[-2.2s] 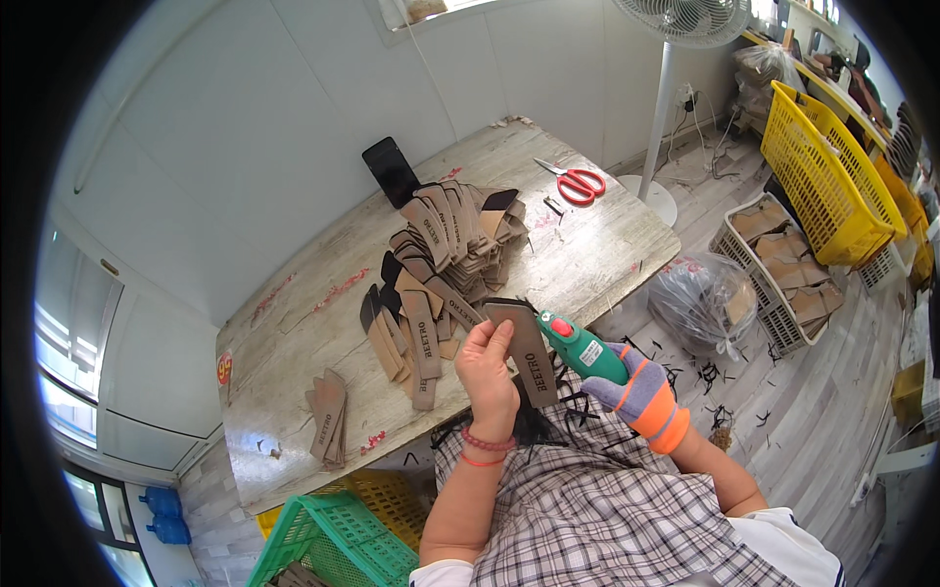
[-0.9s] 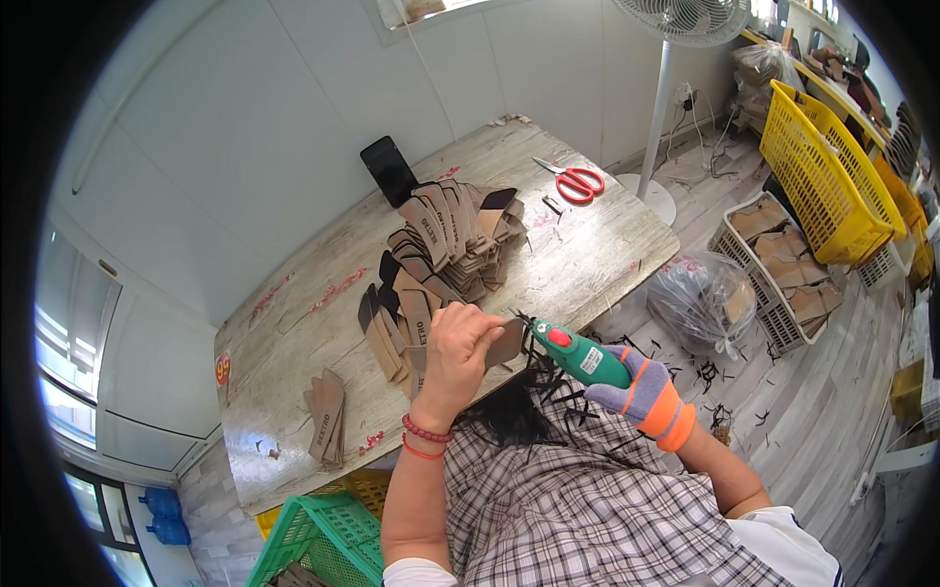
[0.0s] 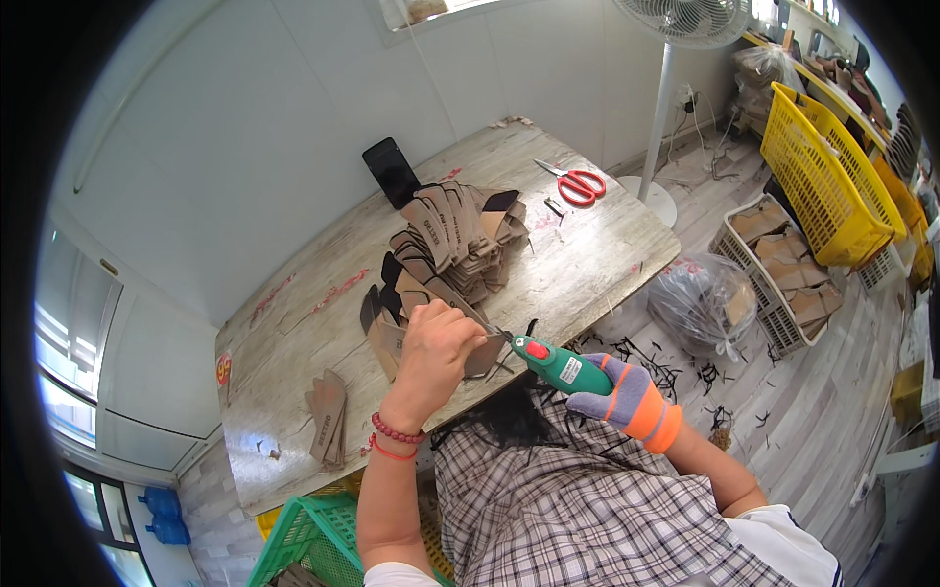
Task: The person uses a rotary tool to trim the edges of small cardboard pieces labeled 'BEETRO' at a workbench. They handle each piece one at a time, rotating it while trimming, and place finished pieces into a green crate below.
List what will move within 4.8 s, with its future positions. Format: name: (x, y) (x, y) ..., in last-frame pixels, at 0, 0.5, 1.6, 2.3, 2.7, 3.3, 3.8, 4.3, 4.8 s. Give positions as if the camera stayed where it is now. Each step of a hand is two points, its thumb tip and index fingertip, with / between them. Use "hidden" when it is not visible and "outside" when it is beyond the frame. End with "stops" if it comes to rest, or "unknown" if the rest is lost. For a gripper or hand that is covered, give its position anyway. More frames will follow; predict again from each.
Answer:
green electric trimming tool: (561, 367) (580, 365) (571, 357) (583, 350) (580, 356) (582, 352) (596, 346) (589, 370) (583, 375)
brown BEETRO piece: (473, 354) (324, 422) (330, 409) stops
brown BEETRO piece: hidden hidden (514, 332) (526, 354) (505, 336) (511, 348) (442, 290) (465, 319) (462, 331)
left hand: (481, 339)/(475, 339) (341, 361)/(332, 363) (479, 313)/(478, 313) (504, 325)/(509, 324) (490, 316)/(496, 308) (508, 334)/(509, 331) (420, 314)/(421, 313) (501, 346)/(498, 336) (503, 344)/(497, 337)
right hand: (568, 404)/(575, 365) (584, 397)/(592, 368) (572, 393)/(587, 362) (584, 384)/(592, 354) (581, 394)/(593, 358) (585, 391)/(595, 351) (598, 380)/(607, 353) (590, 408)/(602, 371) (583, 412)/(594, 373)

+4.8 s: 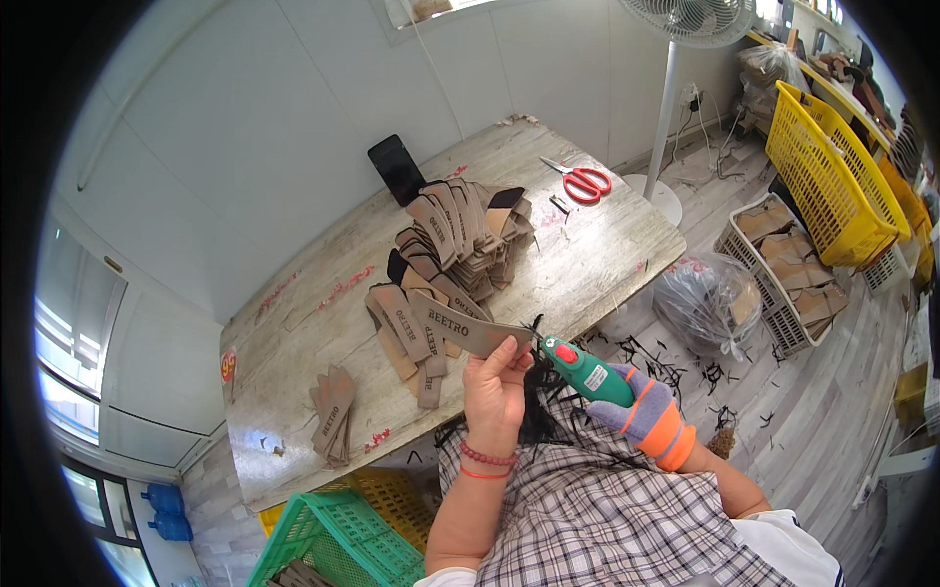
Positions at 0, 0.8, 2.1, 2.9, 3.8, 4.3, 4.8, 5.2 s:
green electric trimming tool: (587, 373) (590, 374) (567, 365) (574, 352) (584, 351) (587, 348) (589, 353) (580, 359)
brown BEETRO piece: (467, 329) (464, 316) (331, 409) stops
brown BEETRO piece: (402, 323) (402, 323) (409, 327) (515, 333) (508, 335) (522, 343) (500, 344) (489, 346)
left hand: (508, 342)/(502, 335) (514, 348)/(509, 340) (390, 306)/(388, 309) (483, 312)/(477, 313) (493, 313)/(492, 304) (516, 327)/(517, 320) (506, 322)/(504, 321) (502, 325)/(496, 322)
right hand: (588, 410)/(599, 371) (596, 414)/(605, 368) (573, 401)/(587, 365) (574, 387)/(587, 359) (585, 391)/(596, 356) (587, 386)/(597, 354) (591, 391)/(600, 357) (585, 396)/(594, 357)

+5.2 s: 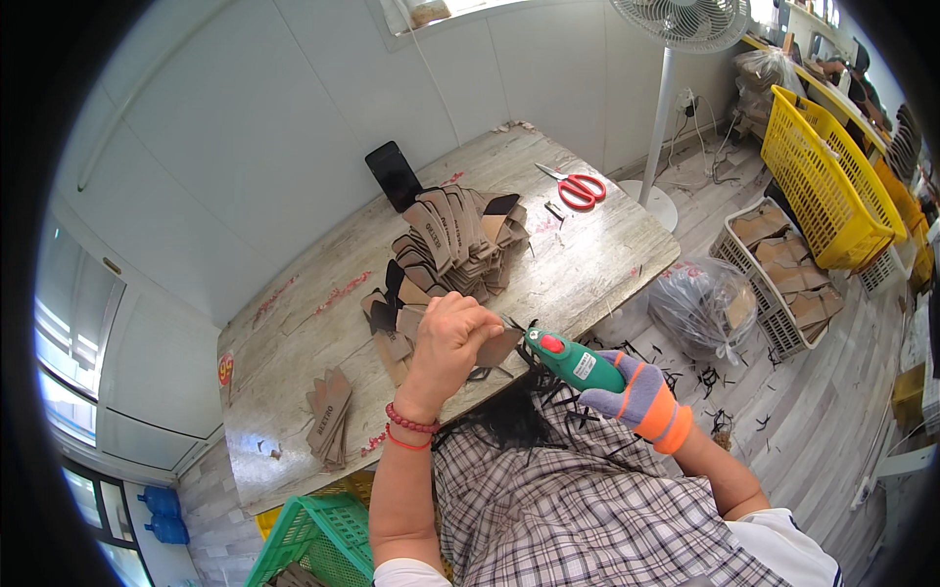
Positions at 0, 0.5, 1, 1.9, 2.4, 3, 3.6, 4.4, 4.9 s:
brown BEETRO piece: (485, 349) (390, 386) (329, 409) (329, 409) (329, 409) (329, 409) hidden hidden hidden
brown BEETRO piece: (408, 321) (408, 321) (407, 339) (519, 346) (502, 339) (520, 344) (313, 408) (328, 413) (328, 413)
brown BEETRO piece: hidden (422, 380) (422, 380) (422, 380) (422, 380) (422, 380) (422, 380) (465, 353) (517, 344)
left hand: (497, 329)/(491, 327) (329, 373)/(320, 371) (411, 316)/(405, 319) (498, 327)/(499, 325) (488, 320)/(489, 310) (512, 331)/(512, 322) (319, 384)/(309, 380) (441, 332)/(442, 330) (491, 329)/(491, 330)

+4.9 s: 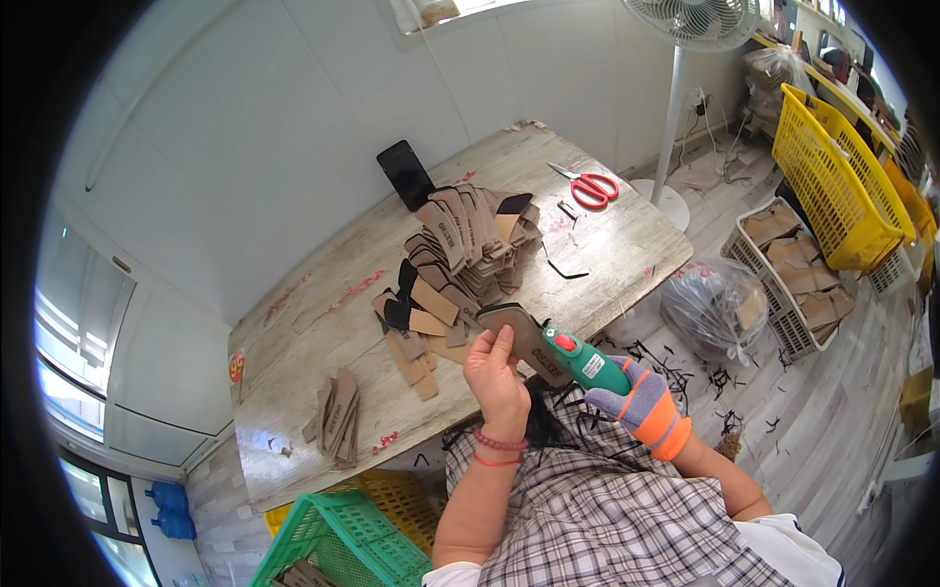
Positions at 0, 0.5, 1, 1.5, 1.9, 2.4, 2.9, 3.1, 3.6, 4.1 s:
brown BEETRO piece: (530, 345) (519, 355) (518, 349) (516, 356) (502, 353) (499, 353) (360, 372) (327, 424) (339, 409) (339, 409)
brown BEETRO piece: (423, 323) (423, 323) (423, 323) (423, 323) (423, 323) (423, 323) (423, 323) (423, 323) (410, 330) (476, 347)
left hand: (504, 329)/(504, 330) (507, 335)/(509, 328) (508, 336)/(510, 330) (509, 339)/(509, 334) (504, 334)/(506, 329) (505, 334)/(504, 334) (364, 351)/(362, 352) (356, 363)/(345, 364) (389, 311)/(387, 314) (460, 328)/(439, 318)

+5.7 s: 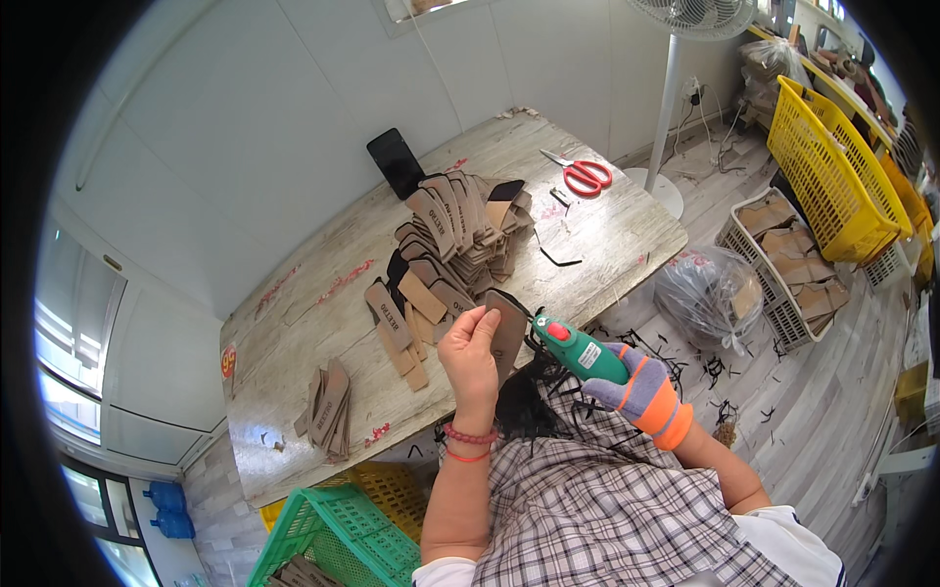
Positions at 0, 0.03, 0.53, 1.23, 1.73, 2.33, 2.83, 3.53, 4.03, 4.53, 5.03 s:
green electric trimming tool: (580, 351) (581, 351) (583, 345) (584, 353) (559, 363) (572, 365) (566, 357) (575, 349) stops
brown BEETRO piece: (504, 335) (504, 334) (520, 344) (495, 339) (466, 354) (343, 414) stops
brown BEETRO piece: (389, 316) (389, 316) (389, 316) (389, 316) (389, 316) (389, 316) (402, 315) (516, 330) (524, 353) (504, 335) (507, 345)
left hand: (494, 312)/(497, 307) (493, 312)/(497, 307) (515, 325)/(519, 323) (502, 323)/(495, 319) (482, 339)/(473, 340) (369, 313)/(355, 320) (389, 294)/(390, 296) (486, 311)/(485, 311) (504, 322)/(507, 320) (494, 319)/(501, 314) (508, 332)/(507, 330)
right hand: (583, 389)/(595, 353) (583, 390)/(595, 353) (586, 384)/(596, 349) (588, 390)/(596, 352) (566, 400)/(574, 360) (577, 400)/(587, 365) (570, 394)/(582, 358) (577, 385)/(590, 354) stops

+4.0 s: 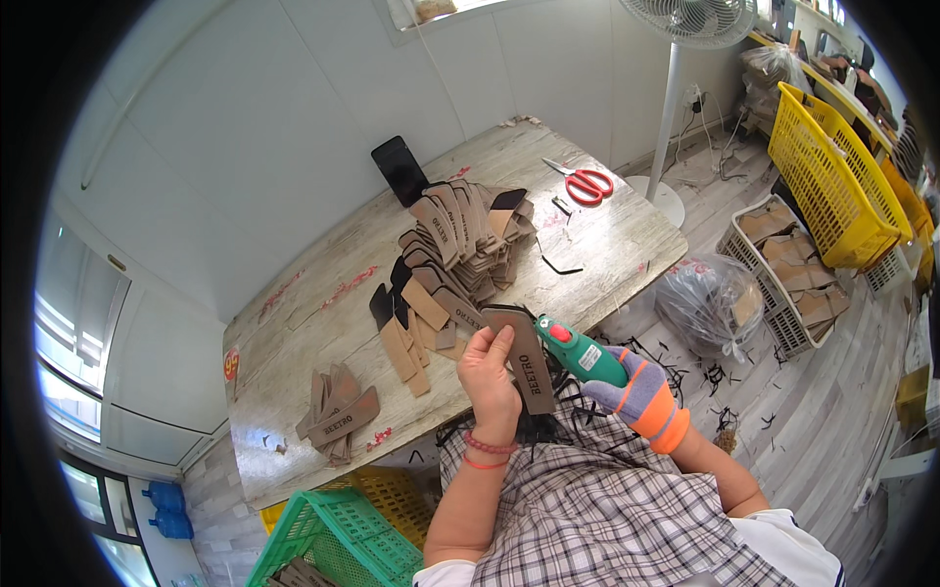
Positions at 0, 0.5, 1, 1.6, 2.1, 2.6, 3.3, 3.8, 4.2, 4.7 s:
green electric trimming tool: (582, 354) (577, 359) (582, 355) (583, 362) (584, 366) (576, 374) (562, 360) (581, 355) stops
brown BEETRO piece: (524, 360) (506, 342) (508, 351) (490, 350) (345, 373) (328, 413) stops
brown BEETRO piece: (395, 340) (395, 340) (395, 340) (395, 340) (395, 340) (391, 324) (485, 348) (527, 342) (532, 355) (516, 339)
left hand: (505, 329)/(508, 327) (495, 326)/(502, 321) (509, 339)/(508, 337) (503, 334)/(495, 333) (348, 356)/(349, 355) (392, 311)/(379, 315) (449, 320)/(452, 317) (494, 316)/(495, 318) (509, 323)/(513, 325) (503, 319)/(510, 322)

